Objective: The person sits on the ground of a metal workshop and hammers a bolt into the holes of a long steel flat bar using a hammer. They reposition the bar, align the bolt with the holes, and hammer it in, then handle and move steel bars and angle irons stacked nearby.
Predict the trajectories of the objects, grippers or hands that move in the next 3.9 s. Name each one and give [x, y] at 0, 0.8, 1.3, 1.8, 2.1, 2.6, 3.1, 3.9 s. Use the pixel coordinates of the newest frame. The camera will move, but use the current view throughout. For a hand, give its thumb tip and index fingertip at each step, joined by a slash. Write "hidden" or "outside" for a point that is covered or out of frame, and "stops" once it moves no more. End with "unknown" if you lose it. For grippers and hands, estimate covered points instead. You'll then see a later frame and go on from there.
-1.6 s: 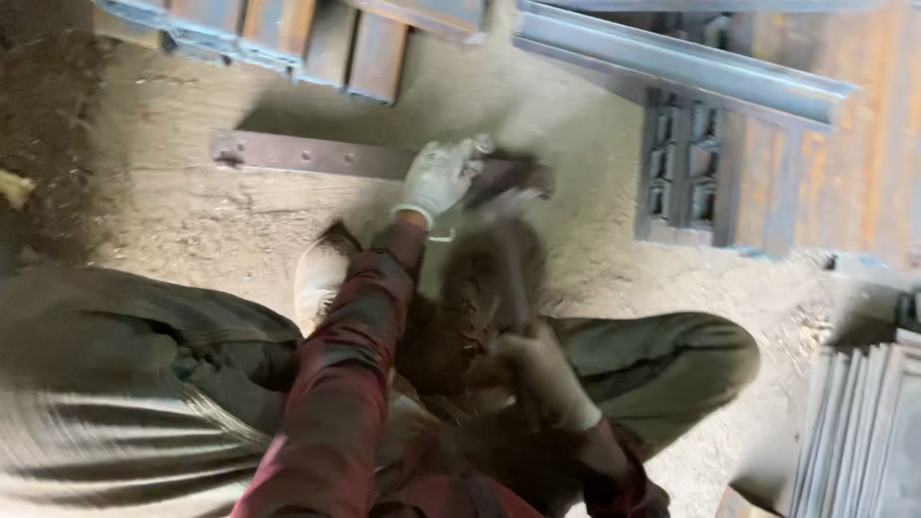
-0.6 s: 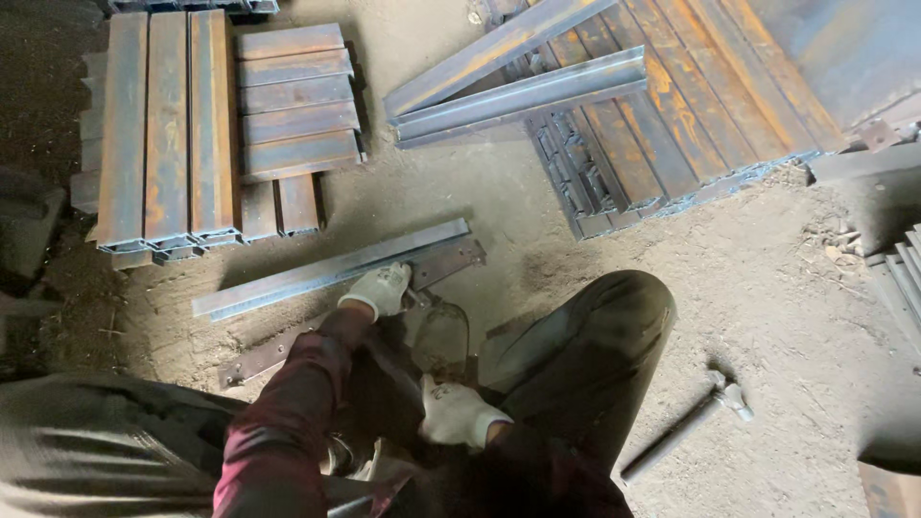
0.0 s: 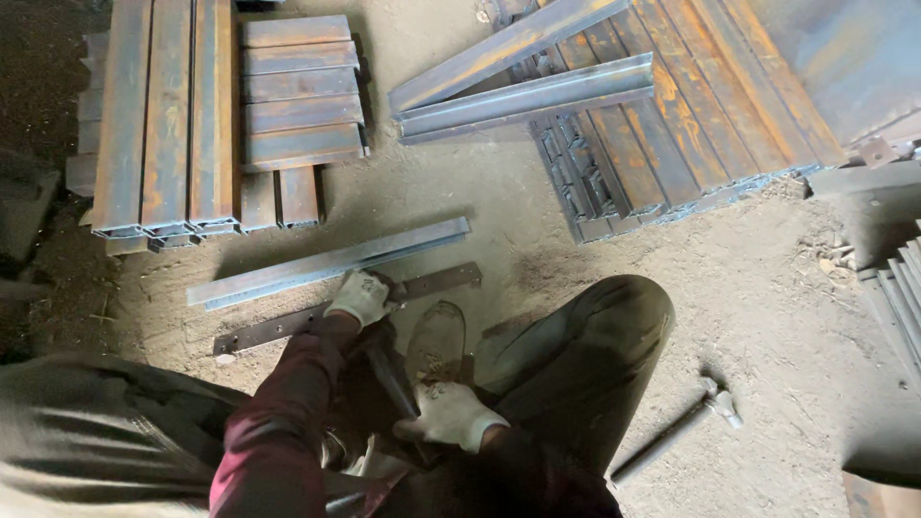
steel-handled hammer: [393, 377] [409, 391] [418, 396] [413, 400] [422, 405] [434, 399] [402, 370] [397, 385]
steel bolt punch: [394, 301] [371, 283] stops
blue-grey steel channel: [328, 265] [336, 268] [342, 244] [301, 193] [276, 162] [257, 124] [249, 98] [256, 118]
blue-grey steel channel: [527, 98] [527, 98] [527, 98] [527, 98] [527, 98] [527, 98] [527, 98] [544, 107]
left hand: [397, 307]/[382, 295] [341, 275]/[326, 245] [338, 236]/[329, 224] unknown
right hand: [396, 429]/[424, 398] [406, 425]/[431, 398] [402, 411]/[431, 396] [405, 399]/[430, 395] [410, 403]/[439, 402] [411, 411]/[444, 407] [414, 320]/[437, 316] [536, 139]/[533, 113]

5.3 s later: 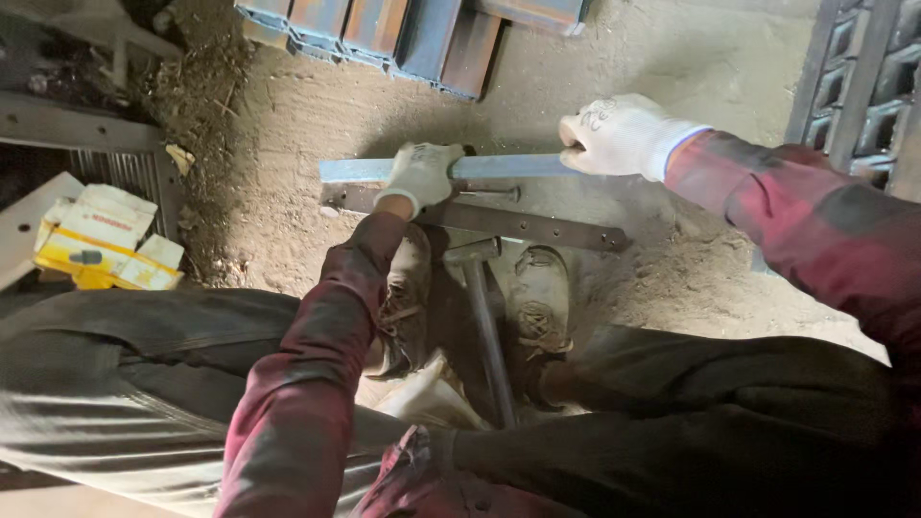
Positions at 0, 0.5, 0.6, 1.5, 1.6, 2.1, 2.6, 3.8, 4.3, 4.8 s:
steel flat bar with holes: [475, 219] [475, 219] [475, 219] [489, 209] [486, 221] [483, 211] [490, 169] [493, 153] [482, 151] [491, 152]
steel bolt punch: [492, 193] [492, 193] [503, 193] [598, 193] [611, 211] [632, 231] [667, 194] [656, 166] stops
blue-grey steel channel: [482, 167] [486, 163] [489, 158] [501, 140] [501, 140] [501, 140] [501, 140] hidden hidden hidden
left hand: [455, 180]/[465, 156] [472, 185]/[465, 144] [479, 202]/[475, 173] [482, 203]/[482, 196] [478, 207]/[479, 199] [461, 223]/[474, 190] [476, 185]/[491, 150] [335, 172]/[321, 169] [339, 171]/[308, 151] [457, 141]/[442, 116]
right hand: [568, 160]/[579, 149] [534, 230]/[525, 200] [514, 213]/[509, 190] [596, 190]/[619, 195] [599, 205]/[629, 217] [629, 207]/[628, 211] [653, 174]/[656, 183] [649, 158]/[652, 151] [640, 166]/[646, 153] [642, 156]/[647, 156]

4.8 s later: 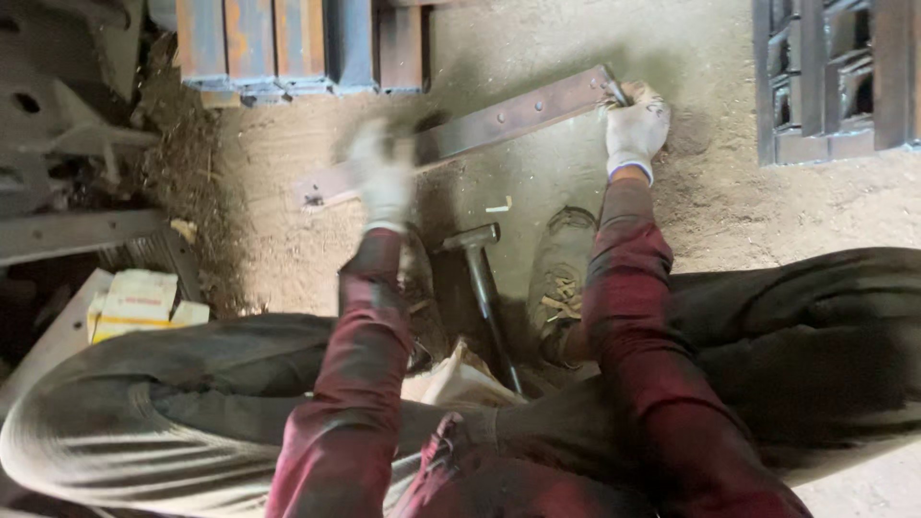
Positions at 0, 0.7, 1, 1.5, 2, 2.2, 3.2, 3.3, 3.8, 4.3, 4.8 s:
steel flat bar with holes: [458, 135] [455, 160] [435, 159] stops
steel-handled hammer: [486, 298] [486, 298] [488, 305] [486, 302] [488, 305] [488, 298] [476, 299] [475, 299] [633, 192] [674, 183] [879, 148]
steel bolt punch: [617, 89] [626, 110] [585, 19] [566, 39] [558, 47] [553, 43] [601, 64] [604, 65] [614, 76] [621, 72] [627, 69]
left hand: [411, 134]/[390, 115] [611, 107]/[623, 89] [573, 22]/[576, 9] [576, 54]/[572, 35] [562, 66]/[548, 76] [556, 65]/[544, 75] [591, 86]/[607, 58] [600, 83]/[605, 63] [602, 95]/[611, 67] [614, 84]/[618, 59] [614, 84]/[627, 56]
right hand: [607, 87]/[613, 84] [639, 112]/[683, 104] [501, 299]/[521, 291] [478, 311]/[499, 290] [475, 300]/[478, 291] [484, 294]/[493, 287] [469, 296]/[488, 307] [463, 286]/[463, 286] [580, 236]/[593, 229] [612, 225]/[639, 211] [715, 217]/[749, 204]

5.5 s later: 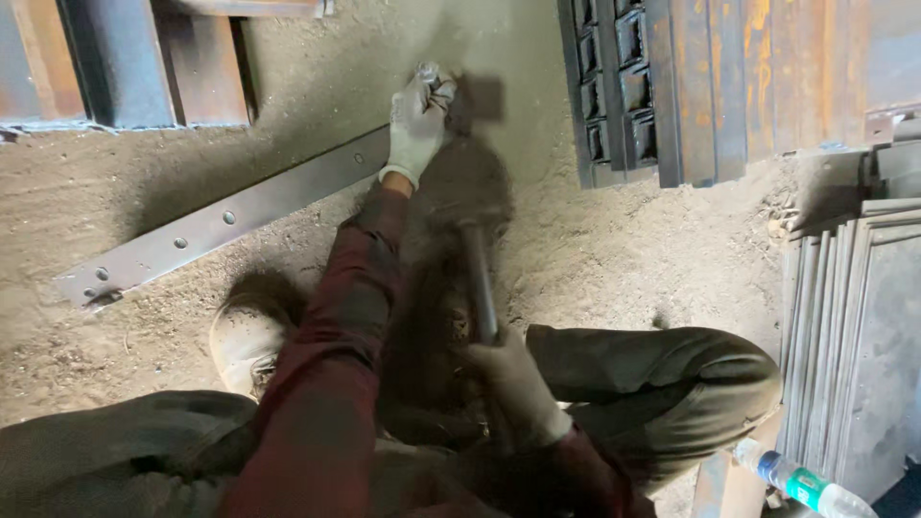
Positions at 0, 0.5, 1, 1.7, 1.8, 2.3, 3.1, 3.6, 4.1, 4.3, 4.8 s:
steel flat bar with holes: [266, 200] [266, 200] [289, 174] [312, 145] [305, 156] [300, 154] [289, 197] stops
steel-handled hammer: [482, 288] [434, 343] [434, 343] [434, 343] [434, 343] [434, 343] [348, 266] [189, 205] [186, 252] [335, 326] [373, 378]
steel bolt punch: [429, 82] [431, 80] [9, 315] outside outside [51, 264] [107, 220] [124, 216] [121, 212] [136, 198] [296, 122]
blue-grey steel channel: hidden hidden [294, 199] [294, 199] [294, 199] [294, 199] hidden hidden hidden hidden [271, 185]
left hand: [435, 92]/[444, 89] [441, 83]/[450, 82] [8, 291]/[4, 278] outside [12, 274]/[27, 257] [78, 238]/[72, 214] [115, 221]/[85, 203] [123, 214]/[91, 200] [122, 213]/[99, 200] [132, 200]/[106, 191] [302, 132]/[287, 137]
right hand: [469, 352]/[470, 333] [465, 197]/[480, 177] [452, 119]/[457, 91] [459, 99]/[464, 93] [456, 100]/[463, 94] [446, 102]/[471, 91] [362, 300]/[366, 266] [235, 311]/[236, 307] [260, 345]/[270, 341] [359, 421]/[369, 420] [373, 421]/[383, 429]

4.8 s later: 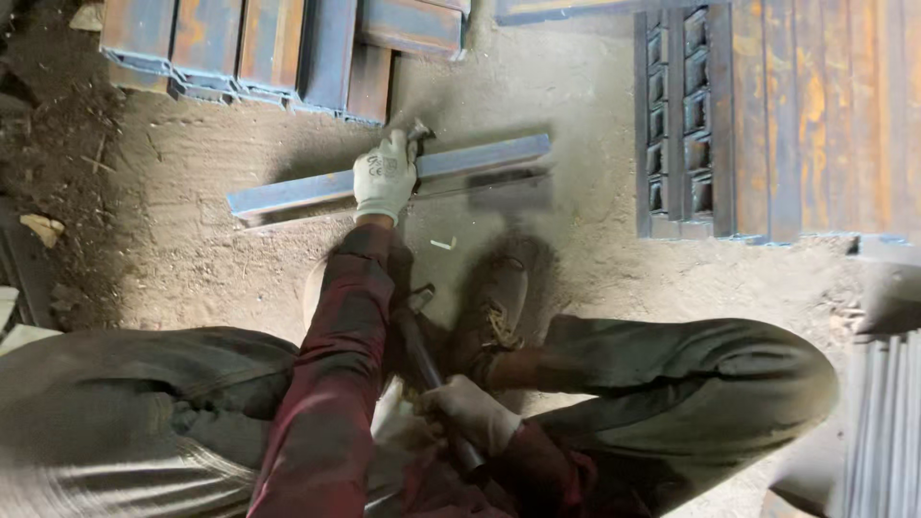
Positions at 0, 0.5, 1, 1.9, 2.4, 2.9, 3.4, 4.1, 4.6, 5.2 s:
steel flat bar with holes: [410, 194] [410, 194] [410, 194] [382, 180] [388, 181] [382, 179] stops
steel-handled hammer: [426, 367] [420, 363] [418, 366] [427, 374] [422, 375] [422, 373] [419, 369] [419, 373] [497, 307] [601, 257]
steel bolt punch: [416, 138] [406, 164] [418, 176] [423, 189] [417, 190] [408, 189] [402, 189] [512, 132] [507, 150] [532, 140]
blue-grey steel channel: [391, 174] [395, 200] [396, 203] [377, 161] [380, 162] [377, 160] stops
left hand: [418, 147]/[405, 149] [403, 162]/[385, 159] [416, 182]/[400, 186] [424, 187]/[401, 155] [411, 192]/[398, 171] [397, 185]/[389, 164] [394, 193]/[389, 167] [517, 130]/[509, 129] [513, 150]/[506, 137] [517, 157]/[525, 133]
right hand: [419, 403]/[427, 414] [407, 395]/[411, 415] [408, 407]/[414, 427] [417, 409]/[425, 423] [414, 408]/[423, 426] [407, 403]/[423, 425] [410, 411]/[422, 426] [418, 408]/[427, 418] [482, 359]/[494, 345] [561, 310]/[566, 310]

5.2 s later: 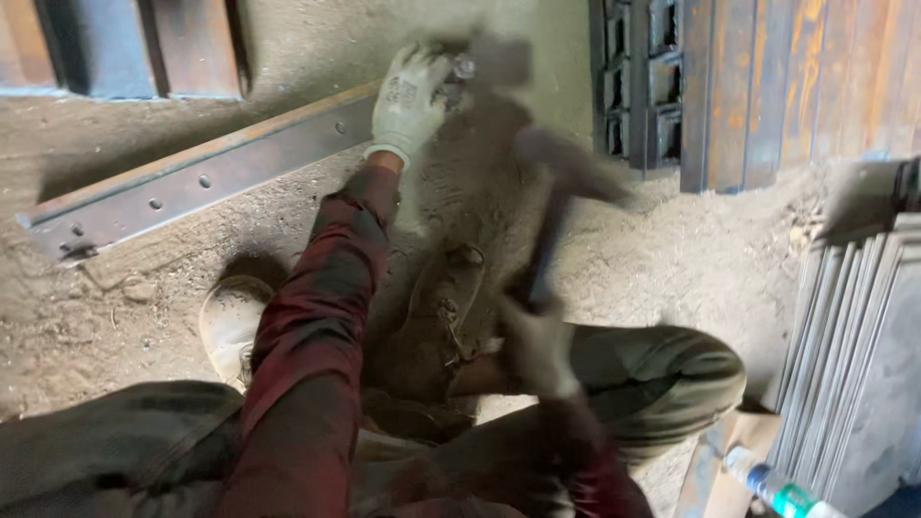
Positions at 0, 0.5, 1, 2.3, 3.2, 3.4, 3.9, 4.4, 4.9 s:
steel flat bar with holes: [252, 164] [252, 164] [252, 164] [259, 151] [268, 136] stops
steel-handled hammer: [550, 233] [515, 151] [411, 336] [385, 355] [320, 387] [312, 382] [292, 379] [252, 269] [108, 281]
steel bolt punch: [458, 70] [439, 60] [341, 68] [303, 147] outside [8, 193] [48, 198] [48, 179] [71, 165]
blue-grey steel channel: [242, 140] [242, 140] [242, 140] [249, 122] stops
left hand: [443, 96]/[447, 62] [449, 87]/[455, 66] [359, 77]/[327, 48] [295, 152]/[278, 107] [4, 190]/outside [32, 173]/[11, 178] [80, 183]/[64, 190] [70, 177]/[49, 178] [83, 168]/[65, 161]
right hand: [508, 304]/[514, 299] [491, 214]/[498, 221] [399, 378]/[410, 384] [373, 391]/[389, 399] [328, 436]/[341, 432] [318, 437]/[328, 429] [307, 453]/[315, 446] [282, 340]/[282, 330] [157, 319]/[169, 316]

